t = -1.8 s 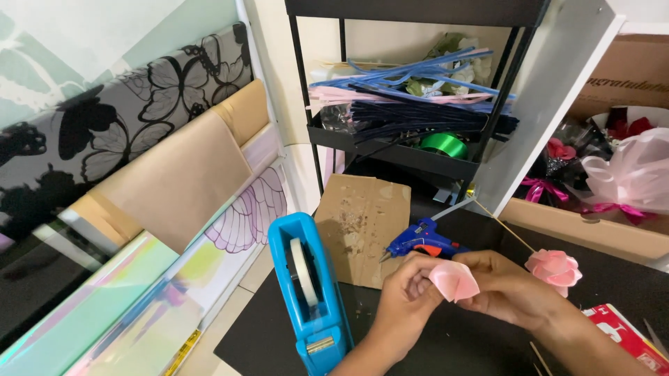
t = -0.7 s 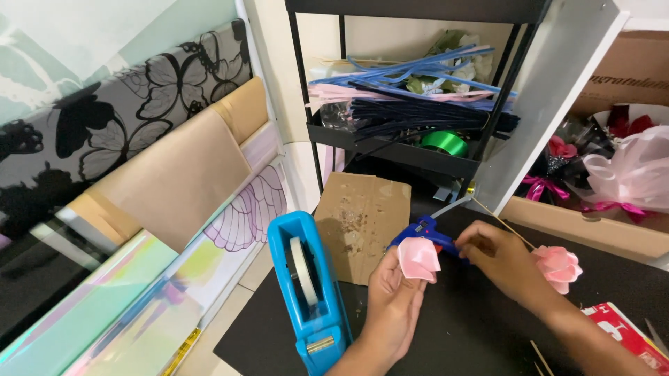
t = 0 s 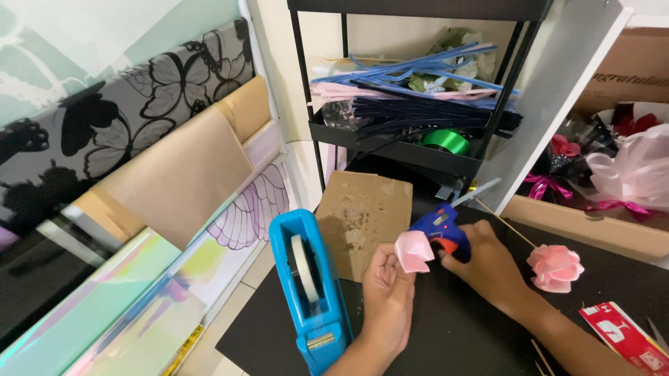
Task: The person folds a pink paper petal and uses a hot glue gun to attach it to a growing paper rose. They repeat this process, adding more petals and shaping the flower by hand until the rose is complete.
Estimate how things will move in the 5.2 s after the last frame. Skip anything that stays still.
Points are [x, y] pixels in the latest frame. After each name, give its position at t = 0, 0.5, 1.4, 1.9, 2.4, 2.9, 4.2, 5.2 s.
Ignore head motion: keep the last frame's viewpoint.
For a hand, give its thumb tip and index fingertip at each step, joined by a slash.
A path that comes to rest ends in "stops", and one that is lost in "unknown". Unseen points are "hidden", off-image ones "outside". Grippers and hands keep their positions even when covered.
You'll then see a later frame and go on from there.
folded pink petal: [414, 251] [398, 243] [401, 243] [400, 242] [404, 244] [465, 303] [469, 314] [442, 294]
blue hot glue gun: [441, 228] [483, 225] [471, 230] [474, 226] [488, 213] [431, 232] stops
left hand: [411, 259]/[410, 255] [397, 247]/[393, 249] [399, 250]/[394, 245] [397, 250]/[393, 245] [406, 251]/[396, 248] [459, 304]/[453, 291] [457, 306]/[450, 287] [449, 278]/[447, 264]
right hand: [443, 256]/[455, 238] [465, 244]/[498, 234] [468, 252]/[492, 229] [465, 246]/[493, 228] [467, 239]/[489, 231] [437, 261]/[447, 240] [466, 306]/[470, 306] [464, 278]/[453, 278]

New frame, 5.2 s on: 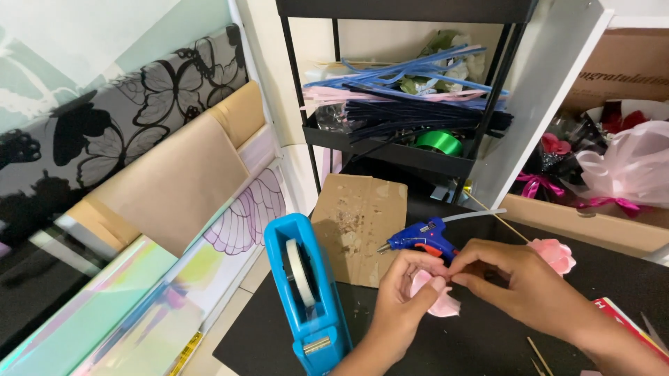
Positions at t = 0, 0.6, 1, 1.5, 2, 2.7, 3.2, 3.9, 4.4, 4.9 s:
folded pink petal: [437, 296] [463, 317] [461, 319] [456, 287] [465, 288] [473, 304] [473, 313] [471, 315] [472, 319] [467, 313]
left hand: [443, 279]/[441, 266] [451, 312]/[443, 290] [448, 322]/[441, 305] [438, 296]/[437, 261] [455, 292]/[456, 264] [459, 300]/[460, 282] [459, 301]/[460, 294] [452, 301]/[452, 296] stops
right hand: [458, 279]/[447, 279] [483, 270]/[488, 277] [477, 307]/[479, 311] [466, 273]/[471, 284] [477, 280]/[465, 274] [485, 291]/[458, 289] [497, 297]/[458, 298] [469, 307]/[454, 303] [468, 317]/[459, 308] [465, 307]/[462, 302]

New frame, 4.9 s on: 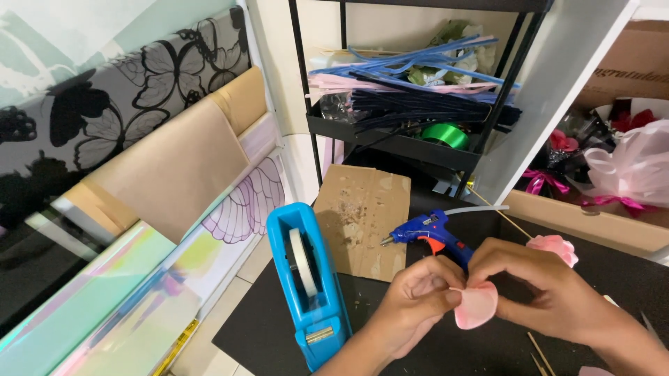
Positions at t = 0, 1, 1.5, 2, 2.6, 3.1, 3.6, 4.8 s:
folded pink petal: [476, 305] [444, 267] [450, 267] [468, 275] [463, 271] [455, 292] [458, 291] [451, 270]
pink rose on a wooden stick: [552, 250] [552, 250] [552, 250] [552, 250] [552, 250] [552, 250] [552, 250] [577, 294]
left hand: [462, 297]/[457, 287] [435, 272]/[430, 262] [445, 280]/[430, 261] [454, 275]/[447, 263] [456, 275]/[452, 263] [471, 296]/[469, 288] [468, 293]/[462, 268] [455, 278]/[453, 246]
right hand: [474, 299]/[470, 294] [514, 254]/[507, 265] [498, 268]/[486, 245] [479, 266]/[472, 263] [475, 268]/[464, 265] [631, 319]/[601, 275] [588, 228]/[550, 219] [534, 278]/[515, 264]

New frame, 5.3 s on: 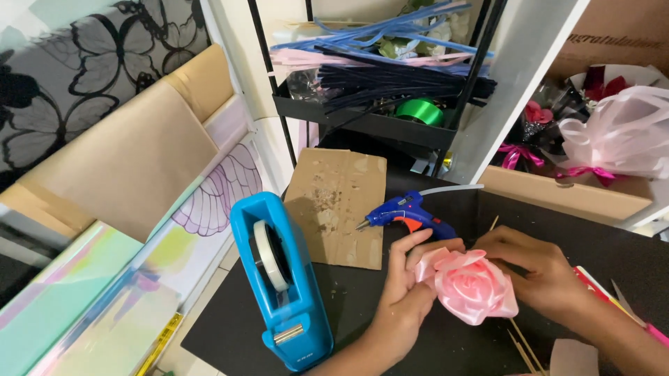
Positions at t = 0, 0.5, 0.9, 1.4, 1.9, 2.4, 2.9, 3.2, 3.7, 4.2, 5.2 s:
folded pink petal: [429, 266] [421, 266] [420, 260] [423, 259] [422, 259] [420, 259] [420, 260] [420, 260] [410, 265] [387, 251] [355, 242]
blue hot glue gun: [406, 211] [406, 211] [406, 211] [406, 211] [406, 211] [406, 211] [406, 211] [406, 211] [406, 211] [406, 211] [437, 198]
pink rose on a wooden stick: [474, 286] [462, 274] [458, 275] [458, 277] [457, 277] [454, 279] [453, 280] [454, 282] [482, 295] [475, 290] [475, 290]
left hand: [439, 278]/[432, 235] [441, 297]/[433, 235] [426, 266]/[436, 239] [422, 259]/[434, 238] [423, 259]/[433, 237] [427, 262]/[432, 238] [431, 265]/[436, 242] [430, 265]/[436, 242] [403, 255]/[411, 235] [381, 244]/[382, 227] [343, 240]/[345, 221]
right hand: [483, 268]/[472, 261] [487, 263]/[476, 259] [482, 268]/[470, 255] [478, 270]/[470, 256] [477, 273]/[469, 258] [493, 278]/[460, 249] [490, 286]/[471, 260] [496, 282]/[469, 245] [503, 262]/[491, 263] [439, 227]/[441, 202] [441, 226]/[460, 210]

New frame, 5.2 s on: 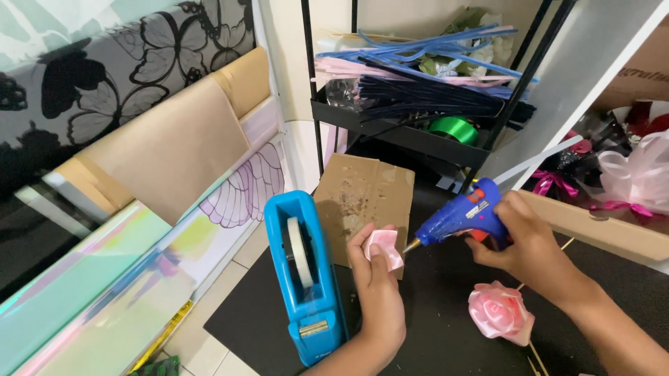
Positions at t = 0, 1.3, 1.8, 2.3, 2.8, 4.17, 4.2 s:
folded pink petal: [384, 249] [393, 253] [392, 254] [392, 254] [392, 254] [492, 333] [493, 334]
blue hot glue gun: [465, 215] [469, 211] [457, 225] [458, 224] [469, 214] [427, 231] [427, 231]
left hand: [373, 246]/[374, 228] [384, 249]/[388, 231] [382, 249]/[386, 231] [383, 248]/[387, 231] [384, 252]/[385, 232] [481, 301]/[509, 274] [482, 304]/[511, 276]
right hand: [468, 244]/[490, 229] [480, 232]/[498, 229] [476, 245]/[494, 240] [479, 245]/[493, 236] [476, 242]/[501, 231] [517, 356]/[524, 338] [518, 358]/[527, 340]

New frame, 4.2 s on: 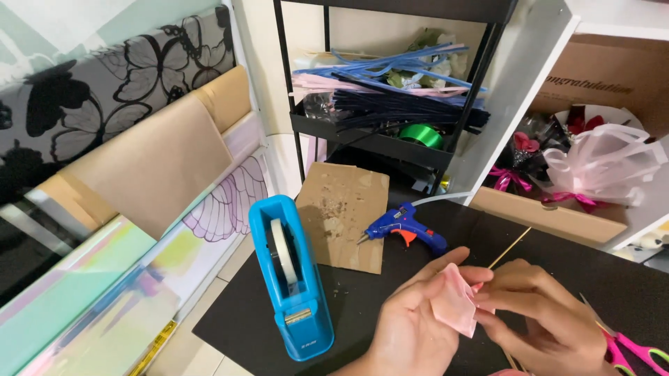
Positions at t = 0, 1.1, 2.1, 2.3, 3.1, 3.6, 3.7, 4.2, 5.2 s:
folded pink petal: [454, 300] [471, 311] [462, 329] [462, 329] [416, 254] [424, 265] [426, 269] [421, 274] [412, 259]
pink rose on a wooden stick: [478, 285] [478, 285] [478, 285] [478, 285] [468, 296] [507, 289] [488, 286] [468, 287] [453, 269]
left hand: [445, 277]/[468, 253] [447, 295]/[458, 289] [460, 331]/[429, 288] [460, 327]/[427, 285] [417, 261]/[406, 235] [423, 269]/[405, 239] [423, 272]/[405, 243] [430, 280]/[413, 249] [424, 266]/[417, 243]
right hand: [472, 316]/[477, 298] [488, 313]/[493, 305] [489, 332]/[512, 323] [484, 334]/[504, 325] [487, 269]/[480, 268] [482, 292]/[476, 276] [474, 291]/[466, 263] [462, 293]/[468, 284] [469, 283]/[465, 273]

